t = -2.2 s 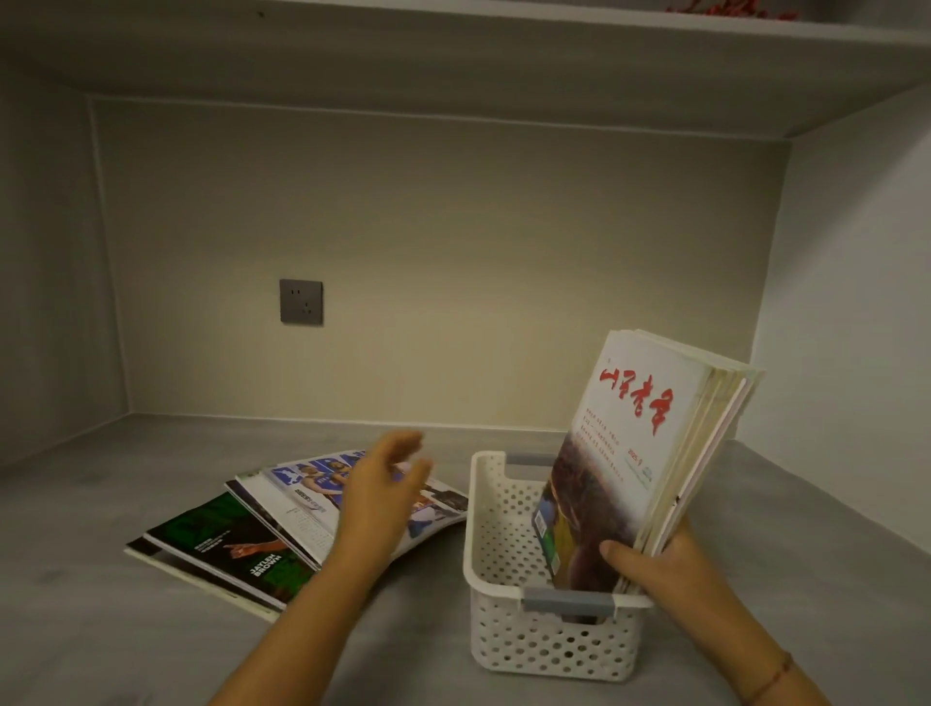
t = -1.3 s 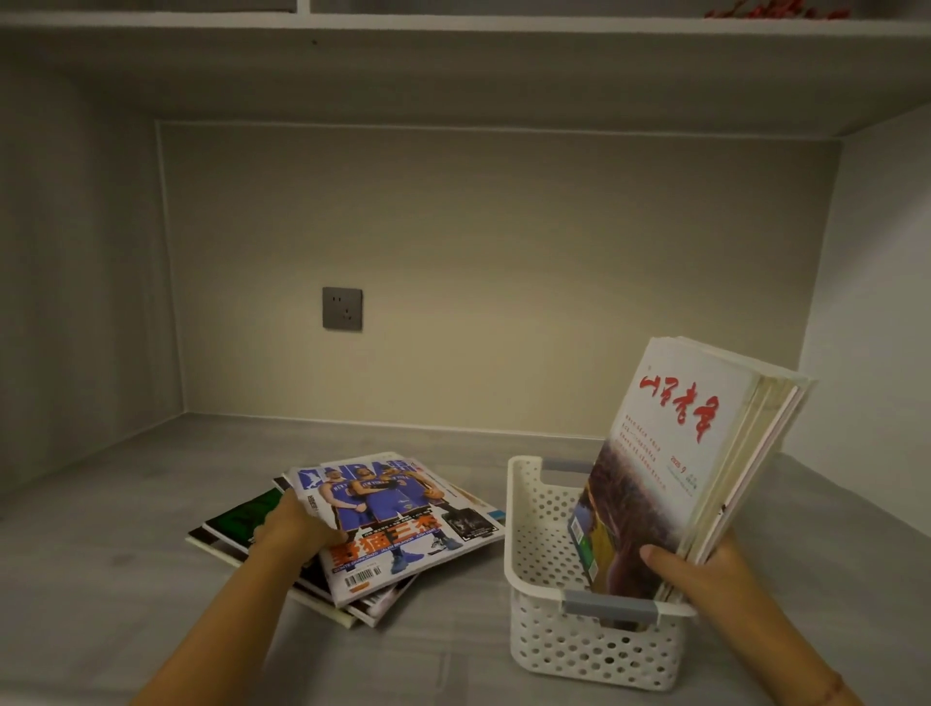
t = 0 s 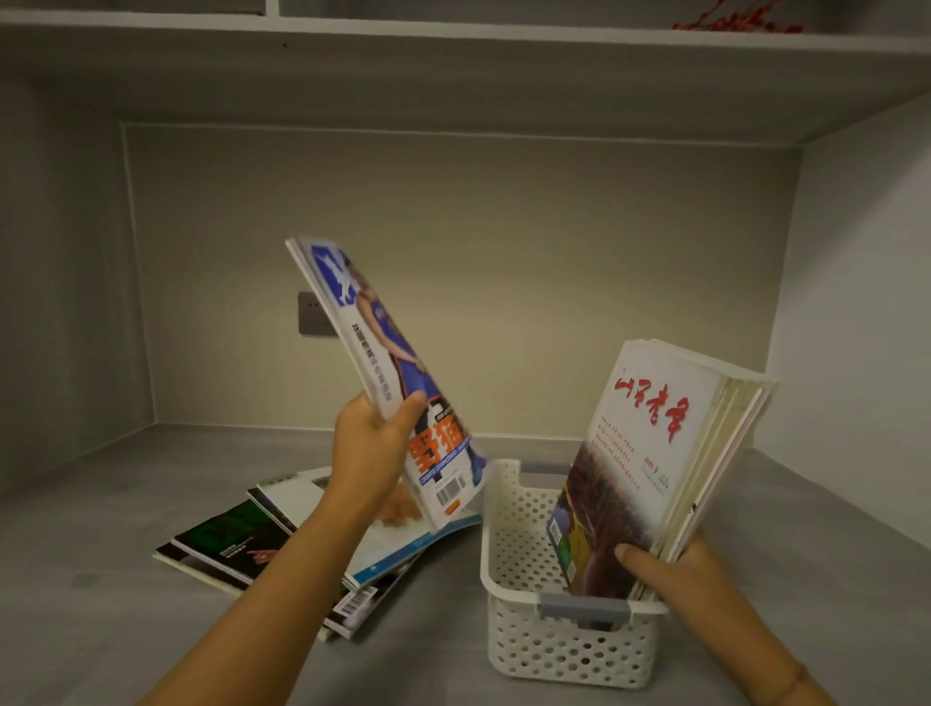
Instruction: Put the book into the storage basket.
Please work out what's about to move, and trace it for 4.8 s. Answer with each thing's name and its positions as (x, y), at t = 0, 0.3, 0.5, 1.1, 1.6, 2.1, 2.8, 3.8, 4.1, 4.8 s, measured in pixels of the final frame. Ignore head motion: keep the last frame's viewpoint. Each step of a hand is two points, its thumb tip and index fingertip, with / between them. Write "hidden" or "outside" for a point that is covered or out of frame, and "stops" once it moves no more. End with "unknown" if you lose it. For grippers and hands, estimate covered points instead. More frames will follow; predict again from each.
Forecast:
blue NBA magazine: (393, 381) (490, 392) (529, 428) (636, 465) (634, 457) (621, 469) (630, 469) stops
white magazine with red calligraphy and orange back picture: (381, 521) (381, 521) (381, 521) (381, 521) (381, 521) (381, 521) (381, 521) (353, 528) (357, 522) (470, 437)
stack of magazines with red calligraphy cover: (652, 473) (653, 473) (663, 469) (698, 461) (707, 465) (700, 470) (702, 466) (712, 466) stops
left hand: (419, 391)/(416, 390) (514, 417)/(509, 412) (550, 453)/(537, 449) (613, 583)/(631, 515) (646, 587)/(636, 471) (565, 454)/(556, 440) (605, 408)/(615, 427) (338, 536)/(264, 520) (306, 529)/(279, 530) (455, 404)/(440, 401)

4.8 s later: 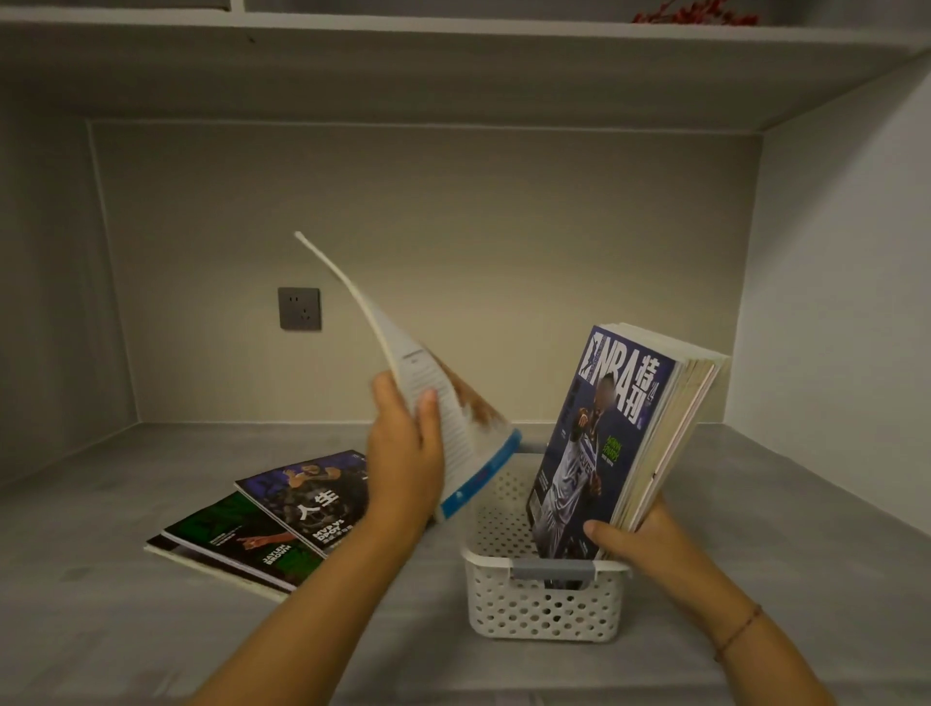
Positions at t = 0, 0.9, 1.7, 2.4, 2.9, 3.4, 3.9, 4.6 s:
blue NBA magazine: (596, 444) (635, 435) (652, 425) hidden hidden hidden hidden hidden
white magazine with red calligraphy and orange back picture: (429, 408) (594, 437) (588, 441) (594, 436) (588, 442) (590, 442) (594, 447) (596, 455)
dark basketball magazine with purple title: (323, 498) (323, 498) (323, 498) (323, 498) (346, 499) (340, 530) (333, 537) (326, 563)
left hand: (429, 387)/(415, 385) (591, 540)/(600, 480) (549, 438)/(539, 423) (523, 423)/(518, 388) (337, 515)/(246, 501) (331, 553)/(260, 518) (317, 542)/(217, 533) (296, 572)/(278, 562)
right hand: (580, 526)/(599, 466) (582, 525)/(596, 444) (575, 527)/(592, 445) (576, 529)/(601, 451) (577, 525)/(598, 456) (580, 523)/(597, 451) (578, 520)/(594, 452) (577, 518)/(591, 456)

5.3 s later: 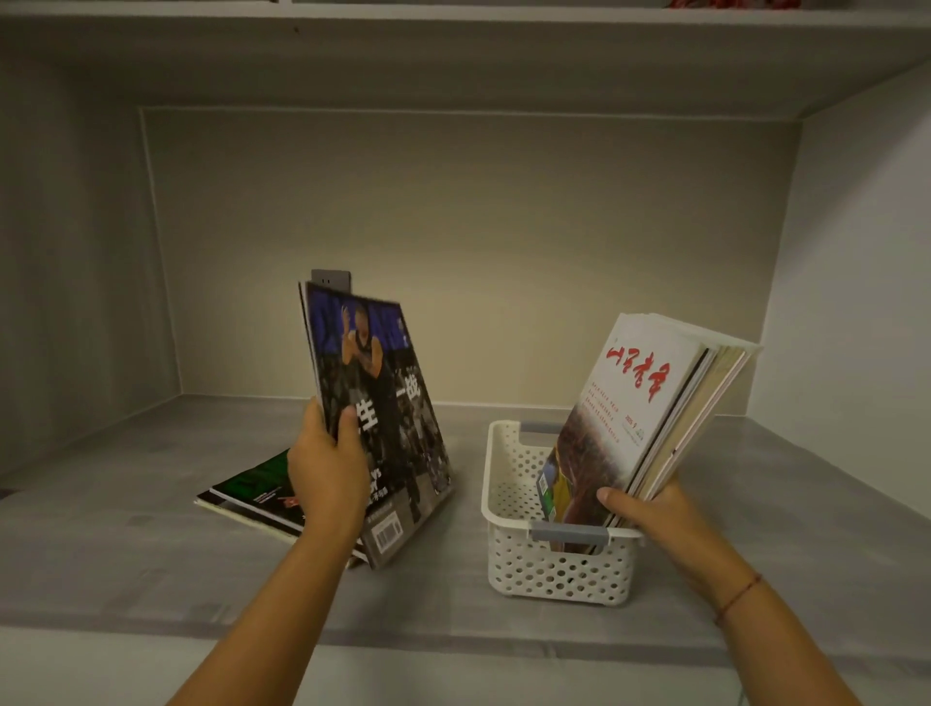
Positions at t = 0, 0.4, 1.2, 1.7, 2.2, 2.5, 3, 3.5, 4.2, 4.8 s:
dark basketball magazine with purple title: (381, 422) (498, 351) (628, 418) (620, 414) (609, 414) (608, 424) (601, 425) (607, 422) (614, 420) hidden
green Celtics magazine: (265, 491) (265, 491) (265, 491) (265, 491) (265, 491) (265, 491) (330, 493) (339, 479) (536, 349) (609, 413)
left hand: (346, 403)/(344, 404) (467, 340)/(462, 339) (618, 508)/(613, 437) (593, 480)/(593, 439) (606, 506)/(619, 453) (393, 453)/(352, 443) (325, 510)/(252, 499) (298, 475)/(281, 467) (520, 391)/(509, 382) (625, 508)/(599, 469)
right hand: (595, 491)/(611, 437) (593, 491)/(613, 432) (605, 479)/(619, 417) (594, 486)/(611, 425) (593, 489)/(604, 444) (593, 487)/(605, 450) (593, 486)/(607, 450) (591, 488)/(601, 448) (592, 489)/(604, 448) (598, 492)/(605, 441)

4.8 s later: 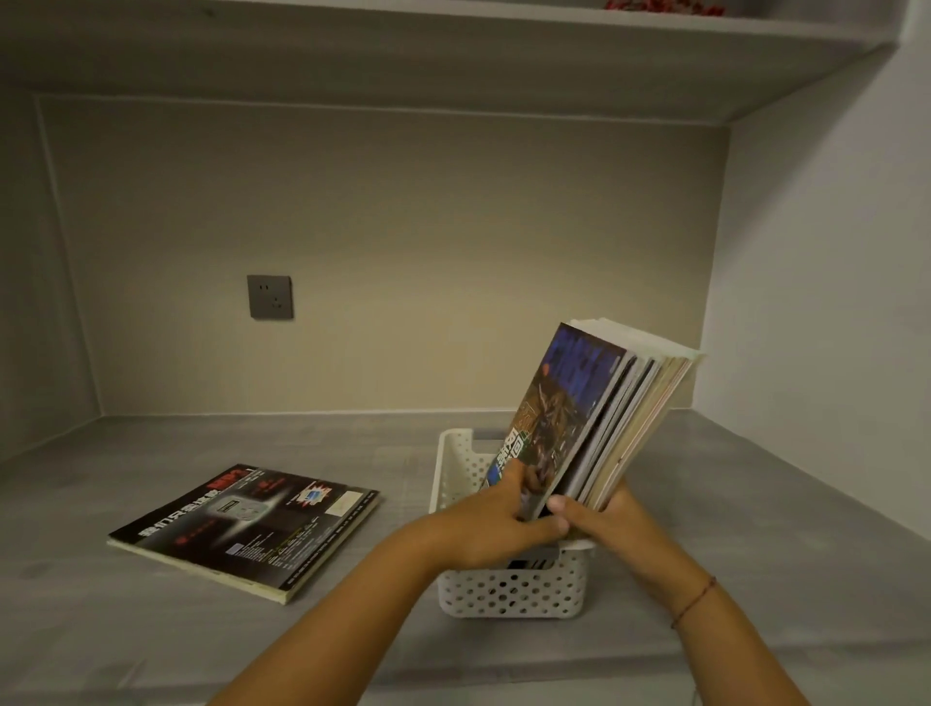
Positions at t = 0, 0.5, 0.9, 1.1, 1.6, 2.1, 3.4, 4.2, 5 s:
green Celtics magazine: (550, 425) (547, 425) (551, 431) (548, 434) (545, 434) (547, 436) (590, 410) (597, 351) (594, 352)
black MP3 advert magazine: (247, 524) (247, 524) (247, 524) (247, 524) (256, 523) (272, 515) (542, 409) (548, 437) (544, 449)
left hand: (574, 519)/(549, 478) (562, 529)/(553, 433) (478, 471)/(505, 443) (308, 489)/(272, 476) (220, 543)/(164, 550) (219, 523)/(202, 527) (516, 420)/(512, 404) (544, 512)/(556, 476) (274, 541)/(166, 546)

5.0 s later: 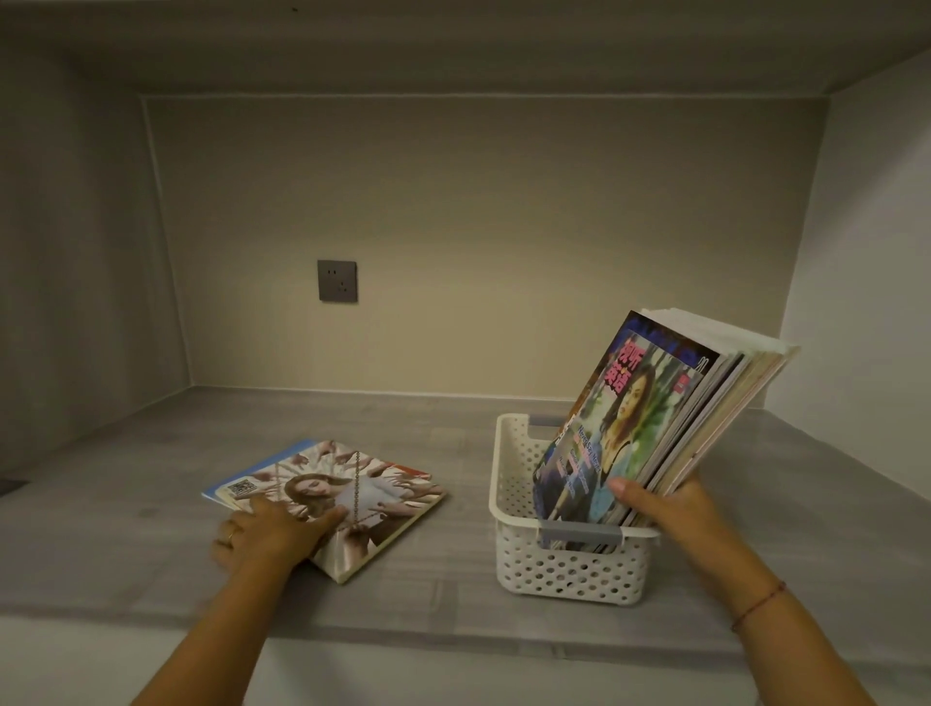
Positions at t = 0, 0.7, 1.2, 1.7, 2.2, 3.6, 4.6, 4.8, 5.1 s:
black MP3 advert magazine: (614, 432) (613, 435) (610, 437) (616, 431) (663, 424) hidden hidden hidden hidden
magazine with woman in white surrounded by hands: (337, 499) (335, 505) (361, 423) (554, 348) (614, 420) (611, 415) (593, 429) (594, 433) (593, 437)
left hand: (343, 505)/(250, 501) (302, 501)/(280, 503) (334, 418)/(330, 408) (529, 372)/(508, 329) (608, 472)/(618, 436) (623, 456)/(612, 431) (341, 514)/(246, 498) (339, 514)/(256, 482) (336, 516)/(284, 511)

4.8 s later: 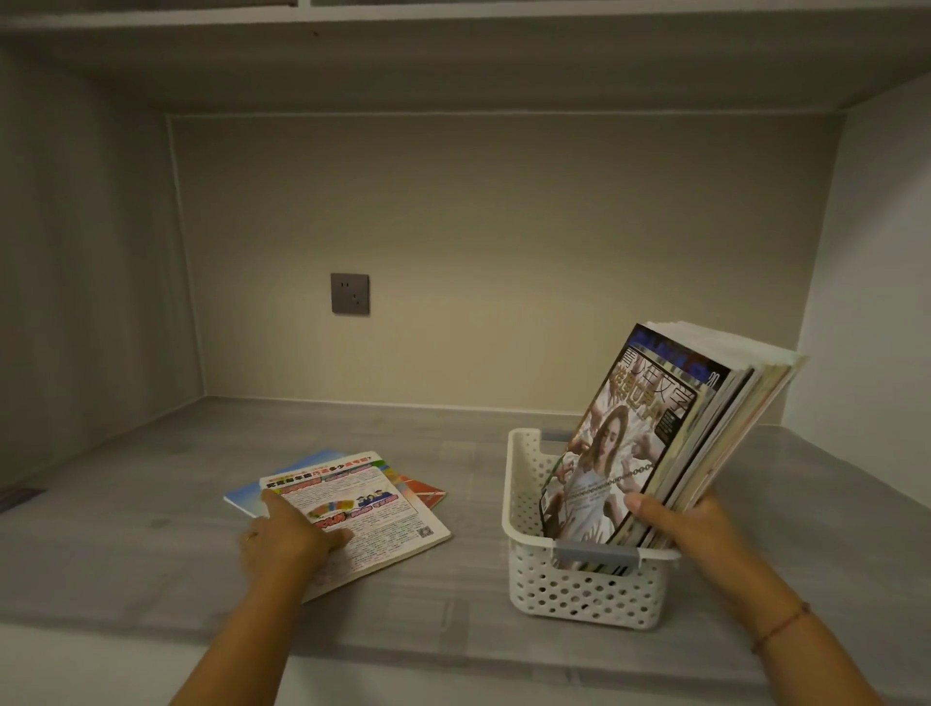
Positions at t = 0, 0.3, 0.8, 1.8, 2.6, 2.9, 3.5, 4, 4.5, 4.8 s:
magazine with woman in white surrounded by hands: (611, 451) (611, 454) (609, 453) (669, 440) hidden hidden hidden hidden hidden hidden
white magazine with red title and colourful back: (356, 518) (353, 515) (380, 439) (637, 431) (632, 441) (624, 445) (608, 451) (604, 449) (602, 440) (607, 437)
blue and orange running-track magazine: (284, 475) (284, 475) (284, 475) (284, 475) (284, 475) (284, 475) (360, 503) (372, 504) (385, 499) (382, 498)
left hand: (349, 528)/(268, 494) (346, 530)/(294, 524) (373, 408)/(372, 411) (599, 507)/(627, 465) (627, 526)/(623, 451) (496, 455)/(503, 429) (363, 517)/(295, 504) (367, 525)/(317, 512) (363, 519)/(327, 509) (358, 522)/(315, 504)
right hand: (621, 498)/(632, 457) (623, 501)/(634, 454) (626, 502)/(625, 458) (626, 503)/(637, 443) (636, 490)/(645, 432) (636, 492)/(648, 439) (636, 485)/(657, 432) stops

